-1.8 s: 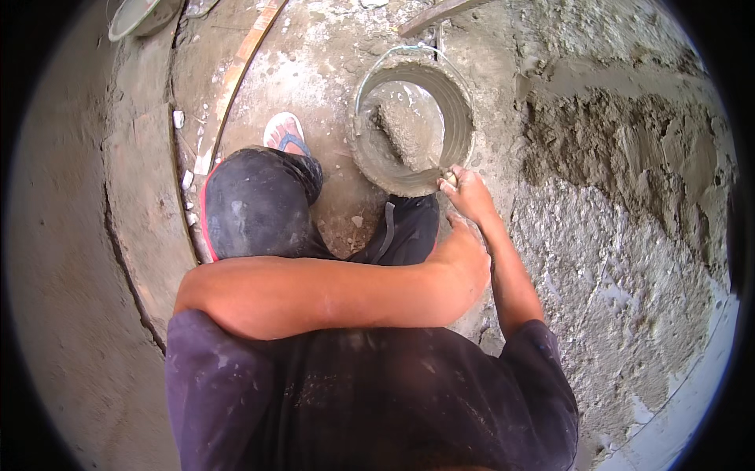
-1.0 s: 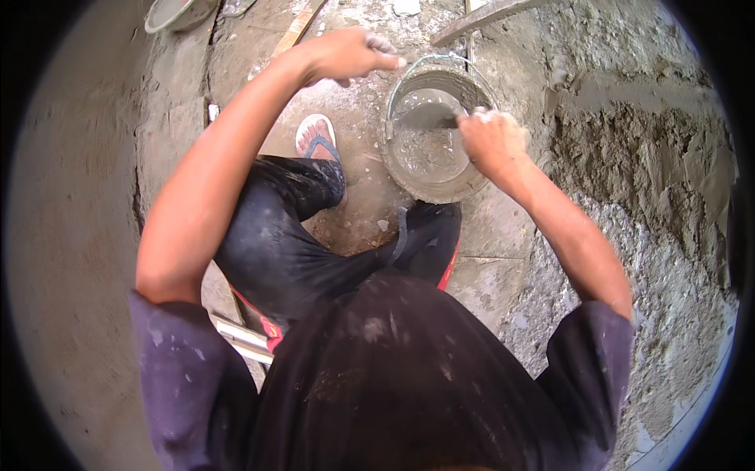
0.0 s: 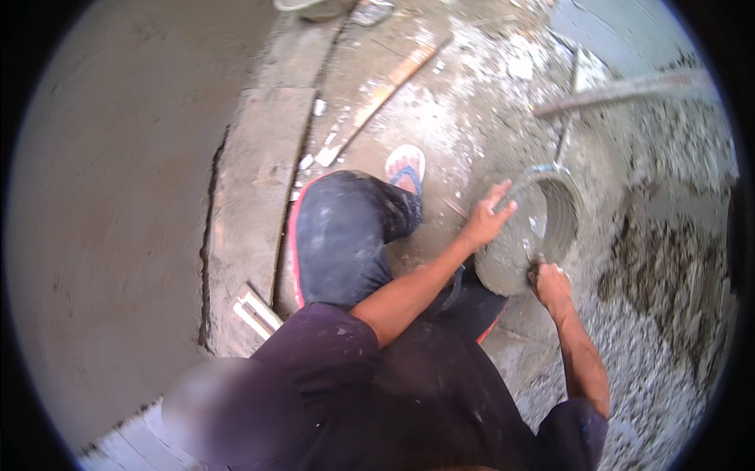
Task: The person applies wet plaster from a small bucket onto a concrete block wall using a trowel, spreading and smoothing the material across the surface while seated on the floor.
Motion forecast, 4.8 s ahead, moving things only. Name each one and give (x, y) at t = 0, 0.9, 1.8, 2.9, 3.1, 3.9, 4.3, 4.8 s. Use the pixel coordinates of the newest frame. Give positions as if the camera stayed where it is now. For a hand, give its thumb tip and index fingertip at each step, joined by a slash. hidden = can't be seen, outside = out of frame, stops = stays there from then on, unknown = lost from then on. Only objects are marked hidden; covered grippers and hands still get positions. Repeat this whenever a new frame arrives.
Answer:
pointed steel trowel: (525, 253) (546, 232) (524, 241) (507, 261) (499, 248) (552, 224) (527, 246) (519, 241)
small plaster bucket: (530, 230) (529, 225) (529, 224) (527, 227) (523, 226) (524, 226) (532, 233) (513, 219)
left hand: (513, 204)/(506, 183) (500, 198)/(493, 183) (499, 195)/(492, 184) (499, 203)/(490, 189) (495, 201)/(485, 191) (499, 202)/(488, 188) (508, 210)/(497, 192) (460, 120)/(429, 113)
right hand: (534, 273)/(539, 267) (559, 272)/(565, 269) (527, 276)/(524, 286) (510, 278)/(519, 278) (498, 261)/(495, 273) (560, 252)/(560, 255) (529, 271)/(536, 271) (522, 279)/(530, 280)

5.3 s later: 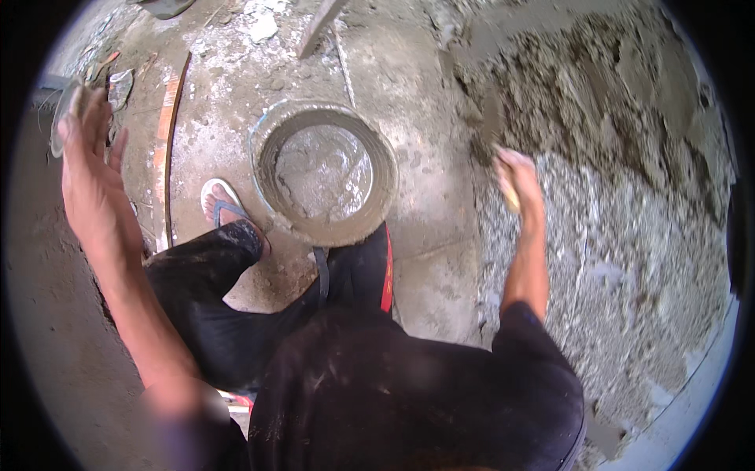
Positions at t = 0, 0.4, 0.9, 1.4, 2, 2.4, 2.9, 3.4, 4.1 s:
pointed steel trowel: (490, 130) (457, 147) (469, 118) (496, 168) (541, 159) (353, 160) (340, 195) (494, 145) (498, 140)
left hand: (64, 120)/(85, 91) (59, 125)/(110, 53) (87, 111)/(147, 45) (57, 159)/(119, 58) (85, 89)/(140, 42) (135, 39)/(137, 13) (68, 113)/(116, 30) (134, 39)/(171, 8) (201, 48)/(219, 7)
right hand: (502, 152)/(496, 157) (441, 185)/(444, 184) (465, 147)/(475, 149) (480, 196)/(488, 196) (517, 203)/(517, 206) (376, 189)/(384, 184) (375, 230)/(383, 221) (527, 180)/(520, 180) (497, 179)/(508, 178)

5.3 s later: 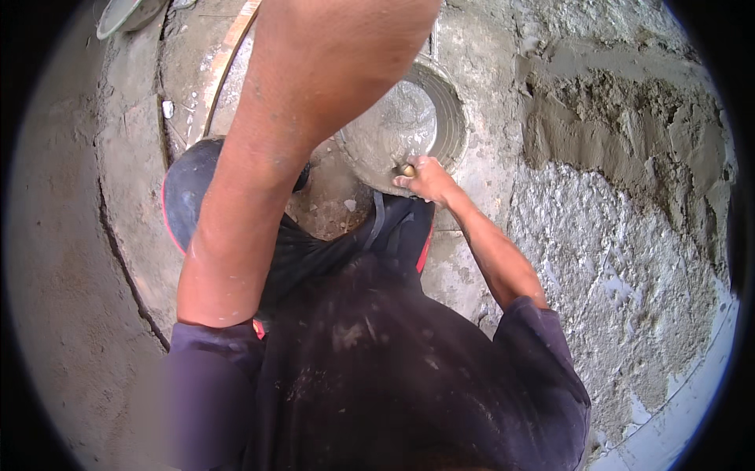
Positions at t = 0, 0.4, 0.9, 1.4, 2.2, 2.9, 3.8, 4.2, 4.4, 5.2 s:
pointed steel trowel: (389, 150) (418, 128) (606, 115) (496, 94) (647, 134) (615, 119) (640, 105) (675, 184) (640, 186) (704, 182)
right hand: (404, 182)/(414, 176) (449, 179)/(459, 173) (611, 140)/(603, 142) (502, 115)/(506, 121) (644, 171)/(649, 172) (618, 172)/(610, 171) (624, 130)/(620, 137) (640, 199)/(635, 204) (624, 213)/(622, 219) (675, 176)/(661, 169)

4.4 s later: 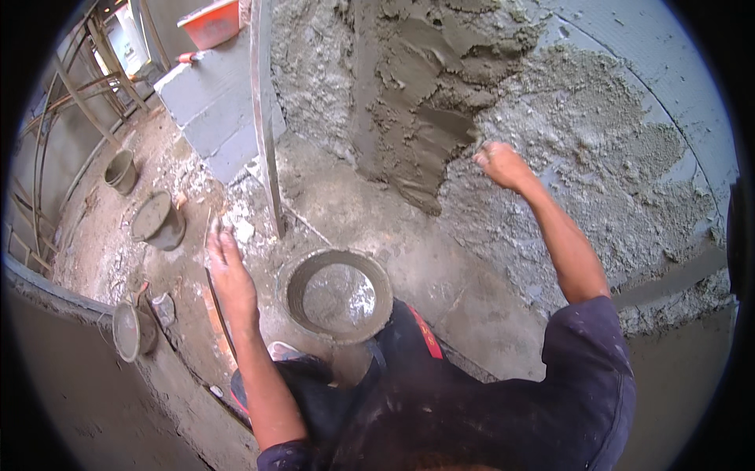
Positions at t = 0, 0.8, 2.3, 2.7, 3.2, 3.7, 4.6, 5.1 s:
pointed steel trowel: (454, 127) (448, 51) (361, 279) (331, 251) (582, 160) (498, 44) (476, 50) (390, 58)
left hand: (218, 236)/(214, 224) (223, 237)/(214, 226) (268, 277)/(244, 282) (170, 270)/(154, 273) (190, 256)/(173, 251) (209, 260)/(189, 253) (235, 245)/(213, 235) (218, 253)/(199, 244)
right hand: (472, 153)/(482, 154) (440, 89)/(433, 105) (396, 290)/(400, 281) (418, 235)/(414, 222) (586, 193)/(584, 203) (469, 72)/(463, 82) (459, 82)/(461, 96) (407, 82)/(418, 85)

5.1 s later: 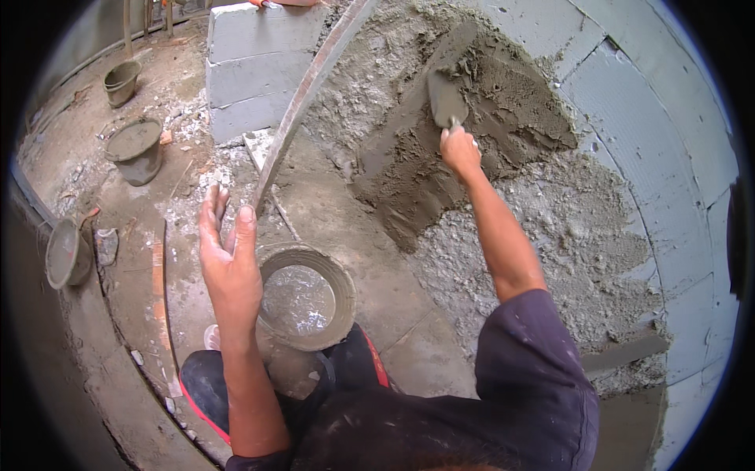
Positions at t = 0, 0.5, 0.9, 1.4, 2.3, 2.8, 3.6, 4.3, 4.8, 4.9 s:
pointed steel trowel: (447, 102) (506, 52) (440, 138) (325, 276) (332, 290) (522, 63) (394, 177) (497, 56) (470, 112) (430, 120)
left hand: (247, 209)/(216, 190) (249, 205)/(219, 185) (235, 209)/(207, 188) (197, 213)/(180, 181) (184, 199)/(169, 184) (158, 206)/(152, 191) (206, 191)/(193, 177) (210, 196)/(201, 178) (232, 193)/(213, 178) (225, 192)/(207, 178)
right hand: (452, 130)/(457, 136) (507, 76)/(511, 82) (436, 165)/(446, 171) (354, 288)/(361, 281) (369, 304)/(377, 292) (547, 96)/(545, 111) (435, 189)/(430, 180) (519, 83)/(525, 88) (466, 139)/(469, 149) (434, 147)/(440, 155)

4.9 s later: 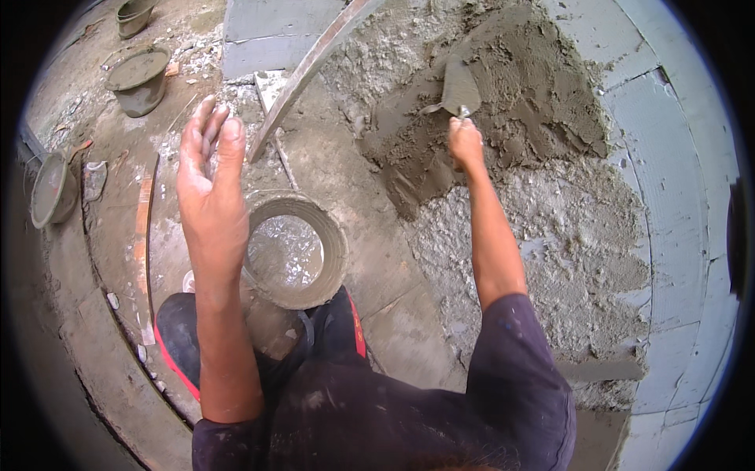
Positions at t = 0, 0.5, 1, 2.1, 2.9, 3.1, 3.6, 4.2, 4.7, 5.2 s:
pointed steel trowel: (460, 92) (518, 72) (444, 139) (298, 267) (344, 227) (460, 120) (393, 176) (494, 103) (445, 310) (422, 341)
left hand: (232, 121)/(212, 105) (212, 127)/(200, 109) (198, 138)/(191, 120) (217, 126)/(213, 95) (194, 120)/(189, 104) (196, 120)/(190, 104) (213, 122)/(205, 107) (218, 126)/(210, 109) (228, 123)/(219, 106) (270, 152)/(249, 151)
right hand: (458, 120)/(462, 129) (513, 100)/(512, 117) (449, 160)/(461, 163) (320, 282)/(329, 274) (388, 234)/(384, 238) (472, 148)/(467, 154) (400, 210)/(409, 206) (497, 138)/(497, 143) (431, 340)/(436, 338) (405, 366)/(414, 362)

